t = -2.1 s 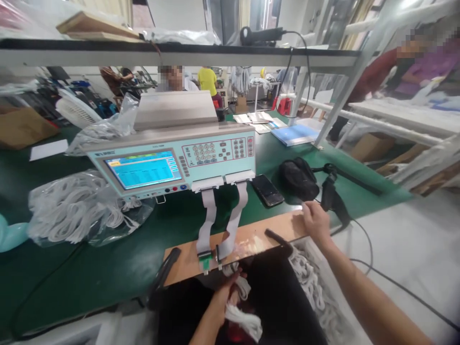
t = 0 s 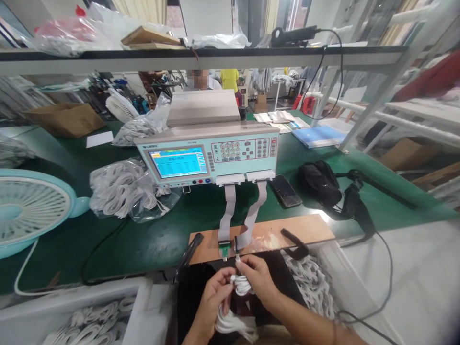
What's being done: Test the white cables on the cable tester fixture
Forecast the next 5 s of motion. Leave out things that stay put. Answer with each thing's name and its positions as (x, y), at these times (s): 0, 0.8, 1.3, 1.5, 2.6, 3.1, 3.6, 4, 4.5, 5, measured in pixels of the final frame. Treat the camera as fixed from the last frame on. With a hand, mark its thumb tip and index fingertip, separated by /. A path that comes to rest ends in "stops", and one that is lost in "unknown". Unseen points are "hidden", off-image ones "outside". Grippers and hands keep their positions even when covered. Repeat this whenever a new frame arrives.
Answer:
coiled white cable: (242, 285) (241, 286) (233, 281) (232, 280) (233, 278) (231, 283) (230, 289) (233, 288) (236, 289) (235, 283)
coiled white cable: (234, 324) (227, 309) (226, 303) (229, 303) hidden hidden hidden (225, 304) (228, 306) hidden
left hand: (234, 281)/(236, 274) (233, 272)/(235, 281) (227, 265)/(231, 273) (227, 265)/(232, 274) (226, 261)/(227, 273) unknown

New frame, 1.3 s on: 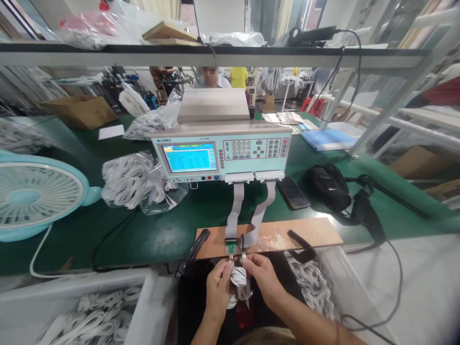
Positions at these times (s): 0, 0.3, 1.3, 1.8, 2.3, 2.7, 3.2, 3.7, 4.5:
coiled white cable: (239, 279) (239, 278) (239, 276) (238, 281) (237, 286) (240, 286) (242, 287) (241, 281) (245, 306)

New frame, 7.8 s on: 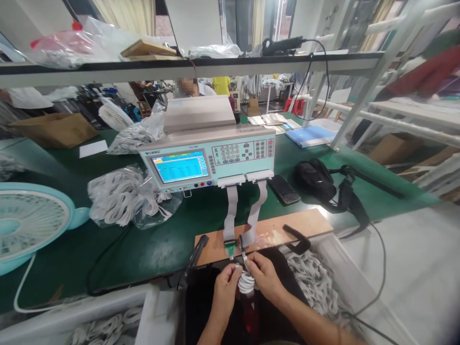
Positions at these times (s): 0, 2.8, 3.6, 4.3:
coiled white cable: hidden hidden (247, 322) (260, 324)
coiled white cable: hidden hidden (236, 344) (232, 320)
right hand: (247, 260)/(249, 270) (242, 257)/(242, 267) (290, 284)/(286, 277) (262, 324)/(256, 327)

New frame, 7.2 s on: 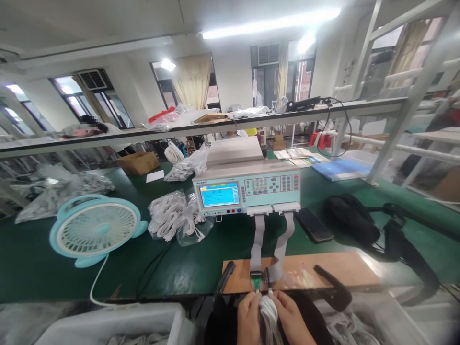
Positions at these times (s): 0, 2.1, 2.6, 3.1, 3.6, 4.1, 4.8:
coiled white cable: hidden hidden hidden outside (274, 338) (276, 326) (275, 323)

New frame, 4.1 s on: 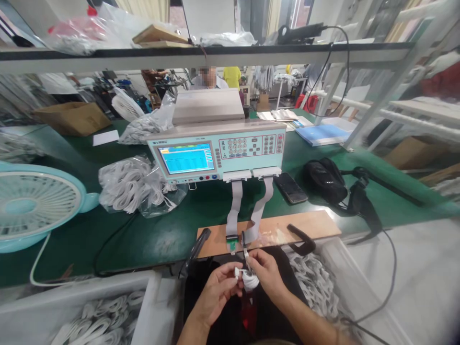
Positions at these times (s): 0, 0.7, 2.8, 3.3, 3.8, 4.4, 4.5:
coiled white cable: (249, 280) (248, 277) hidden (245, 275) (248, 279) (299, 287) hidden
bunch of coiled white cables: hidden hidden outside outside (214, 320) (241, 323) (245, 322)
left hand: (239, 277)/(242, 266) (236, 259)/(239, 271) outside outside (220, 263)/(227, 266) (241, 272)/(245, 288) (245, 271)/(248, 290)

